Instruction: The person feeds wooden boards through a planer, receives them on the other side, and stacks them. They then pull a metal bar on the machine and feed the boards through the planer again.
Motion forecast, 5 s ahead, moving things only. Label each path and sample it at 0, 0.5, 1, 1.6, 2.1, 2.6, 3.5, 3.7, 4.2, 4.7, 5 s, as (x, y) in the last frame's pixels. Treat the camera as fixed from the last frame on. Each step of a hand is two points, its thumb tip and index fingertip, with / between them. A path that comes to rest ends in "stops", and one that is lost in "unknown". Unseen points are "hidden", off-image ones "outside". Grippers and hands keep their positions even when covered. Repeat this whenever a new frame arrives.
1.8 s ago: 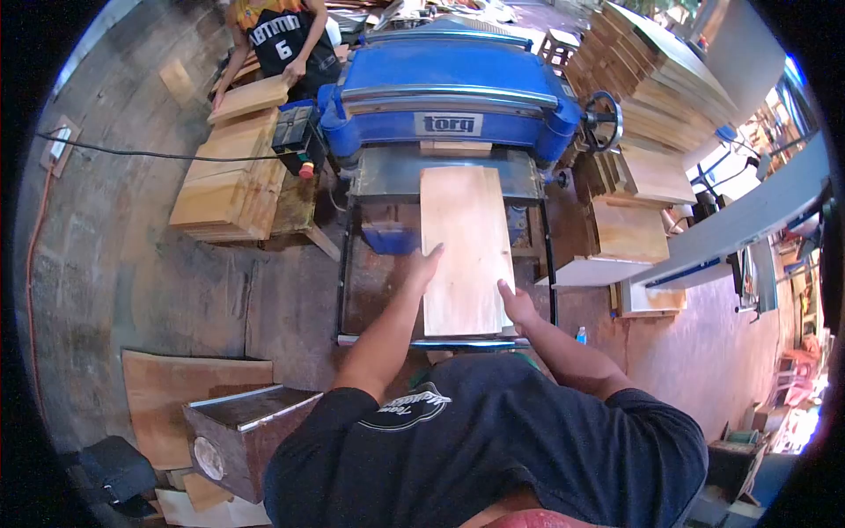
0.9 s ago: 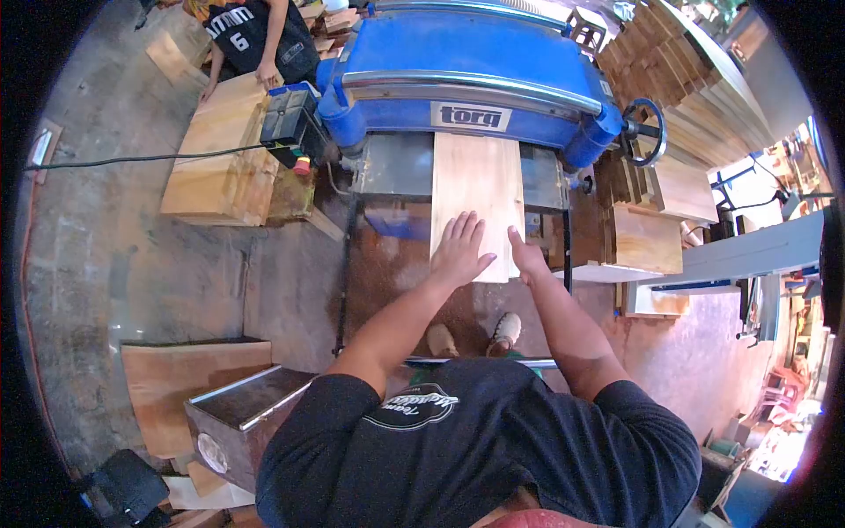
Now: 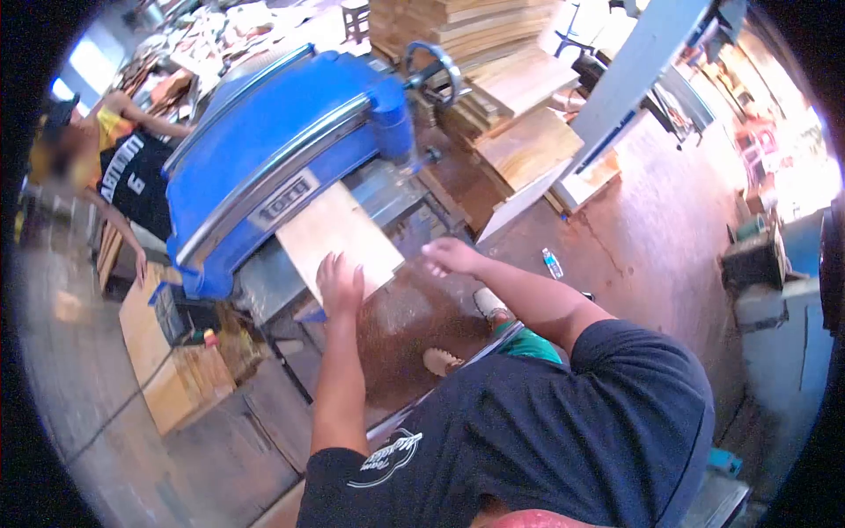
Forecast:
pale wooden board: (338, 242) (308, 260) (147, 371) stops
pale streaked wooden board: (524, 79) (533, 72) (552, 153) (528, 201) (429, 318) (382, 305) (351, 274) (347, 270) (342, 260) (338, 251) (337, 246)
left hand: (359, 269)/(341, 254) (342, 253)/(341, 244) (504, 156)/(506, 171) (498, 217)/(487, 208) (355, 285)/(353, 278) (400, 363)/(401, 359) (367, 332)/(376, 334) (363, 325)/(372, 328) (352, 310)/(361, 311) (341, 292)/(352, 298) (336, 283)/(342, 292)
right hand: (423, 243)/(430, 259) (521, 99)/(516, 113) (577, 212)/(569, 209) (554, 233)/(547, 232) (482, 308)/(480, 308) (419, 289)/(429, 292) (418, 327)/(372, 304) (414, 322)/(366, 299) (404, 311)/(356, 283) (392, 294)/(346, 268) (387, 285)/(359, 265)

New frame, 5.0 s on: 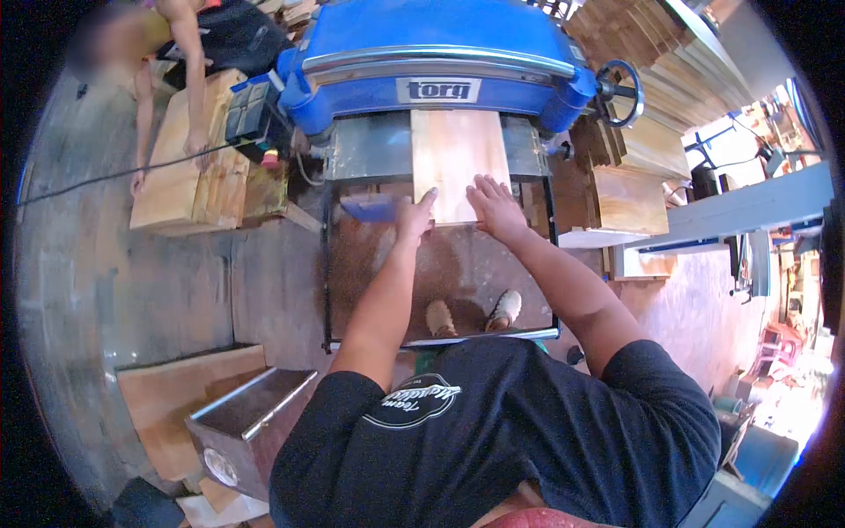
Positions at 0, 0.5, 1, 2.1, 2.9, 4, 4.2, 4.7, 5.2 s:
pale streaked wooden board: (459, 161) (472, 150) (478, 141) (180, 152) stops
yellowish wooden board: (630, 202) (630, 202) (628, 204) (574, 252) (473, 244) (448, 243) (447, 242) (439, 173) (443, 161)
left hand: (434, 191)/(428, 202) (484, 177)/(478, 173) (479, 160)/(474, 159) (615, 207)/(601, 214) (477, 187)/(464, 175) (490, 202)/(478, 170) (480, 250)/(475, 219) (462, 239)/(456, 214) (459, 194)/(454, 188)
right hand: (480, 223)/(470, 189) (496, 214)/(497, 188) (624, 154)/(648, 156) (642, 299)/(632, 289) (519, 331)/(514, 316) (493, 299)/(490, 299) (493, 292)/(489, 295) (477, 193)/(483, 210) (488, 218)/(486, 241)

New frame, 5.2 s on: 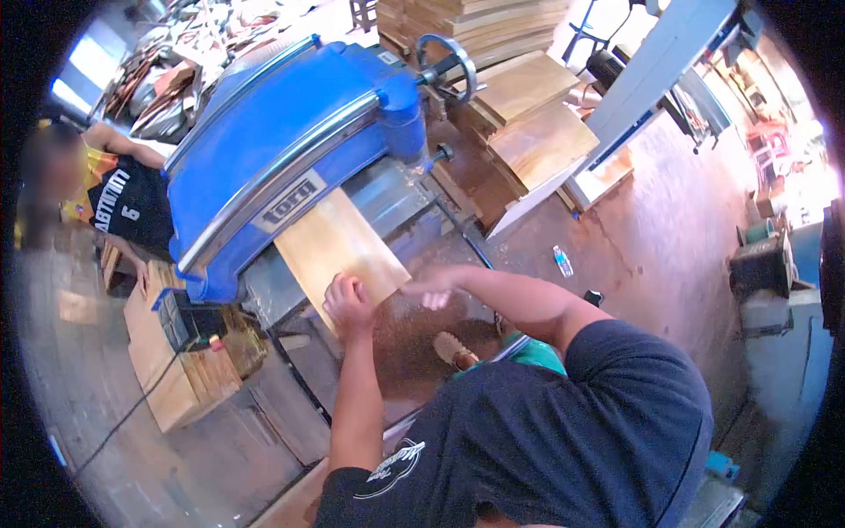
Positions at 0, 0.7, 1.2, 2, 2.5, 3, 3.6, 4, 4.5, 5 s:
yellowish wooden board: (338, 253) (335, 240) (317, 227) (317, 227) (317, 227) (317, 227) (317, 227) hidden hidden hidden
notched wooden board: (523, 86) (519, 86) (543, 114) (535, 216) (430, 286) (417, 306) (357, 358) (375, 332) (338, 292) (330, 274)
left hand: (360, 284)/(354, 281) (342, 264)/(337, 264) (423, 212)/(417, 210) (523, 247)/(508, 241) (419, 325)/(413, 321) (382, 312)/(394, 307) (346, 369)/(374, 351) (348, 360)/(370, 348) (372, 331)/(358, 320) (352, 295)/(342, 289)
right hand: (401, 283)/(418, 296) (507, 110)/(508, 126) (559, 164)/(558, 171) (563, 256)/(555, 254) (475, 296)/(474, 298) (449, 327)/(454, 321) (396, 412)/(374, 378) (431, 352)/(432, 346) (384, 298)/(393, 302) (364, 274)/(384, 279)

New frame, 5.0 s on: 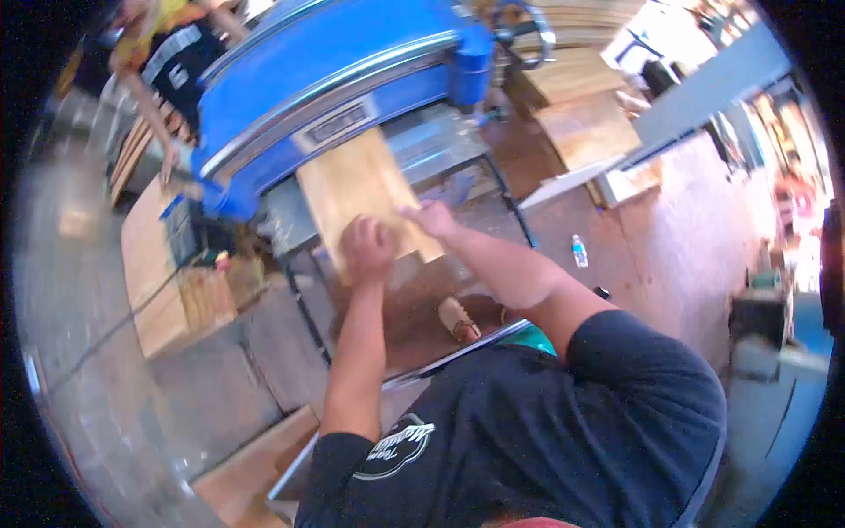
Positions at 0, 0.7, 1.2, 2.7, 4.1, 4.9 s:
notched wooden board: (363, 205) (368, 184) (359, 169) stops
wooden board with reddish edge: (570, 75) (570, 75) (579, 72) (473, 244) (368, 225) (370, 208)
left hand: (385, 229)/(375, 221) (380, 202)/(369, 194) (562, 235)/(552, 223) (438, 254)/(437, 259) (433, 310)/(406, 270) (420, 278)/(395, 235)
right hand: (399, 211)/(417, 222) (558, 152)/(554, 156) (553, 93)/(550, 107) (531, 265)/(522, 265) (443, 250)/(436, 258) (429, 220)/(428, 235)

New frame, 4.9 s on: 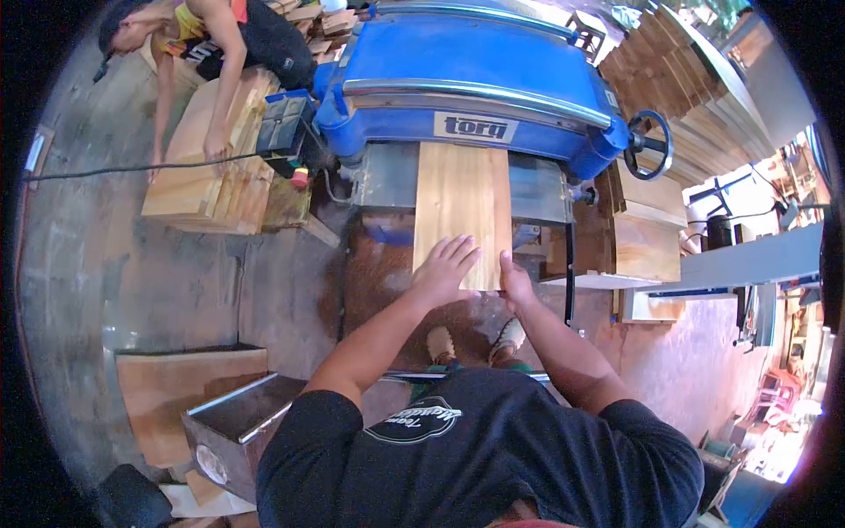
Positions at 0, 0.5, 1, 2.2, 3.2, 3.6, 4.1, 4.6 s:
wooden board with reddish edge: (463, 214) (464, 201) (465, 195) (455, 158) (455, 158) (455, 158) (455, 158) hidden
knotty wooden board: (647, 248) (647, 248) (647, 248) (647, 248) (652, 300) (654, 302) (549, 271) (485, 261)
left hand: (477, 296)/(478, 248) (477, 275)/(475, 231) (479, 258)/(470, 229) (525, 328)/(517, 315) (581, 284)/(569, 267) (642, 287)/(622, 282) (539, 271)/(531, 264) (452, 265)/(469, 264)
right hand: (503, 252)/(491, 264) (505, 232)/(493, 240) (516, 312)/(514, 321) (615, 288)/(609, 289) (645, 338)/(642, 329) (667, 369)/(661, 344) (575, 367)/(584, 321) (493, 378)/(483, 326)

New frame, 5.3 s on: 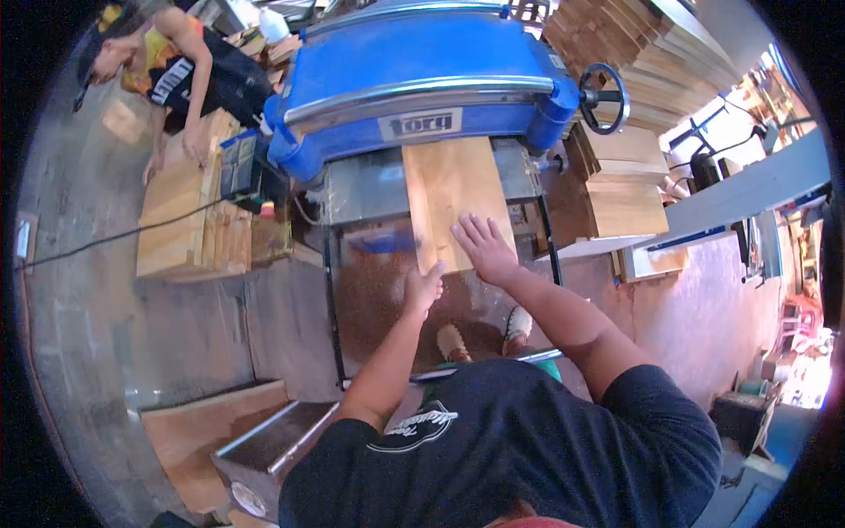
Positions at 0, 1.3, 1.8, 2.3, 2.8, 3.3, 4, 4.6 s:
knotty wooden board: (457, 202) (454, 164) (454, 164) (454, 164) (454, 164) (454, 164) hidden hidden
golden wooden board: (626, 211) (614, 212) (618, 217) (631, 259) (585, 233) (472, 263) (459, 221) (453, 208)
left hand: (443, 264)/(439, 268) (578, 246)/(570, 242) (575, 256)/(569, 250) (598, 237)/(588, 240) (601, 208)/(593, 207) (458, 296)/(448, 285) (441, 288)/(435, 292) (435, 266)/(435, 268)
right hand: (476, 257)/(456, 227) (595, 233)/(593, 242) (614, 235)/(608, 237) (659, 301)/(646, 291) (640, 313)/(632, 294) (528, 310)/(516, 315) (495, 262)/(504, 254) (479, 265)/(458, 239)

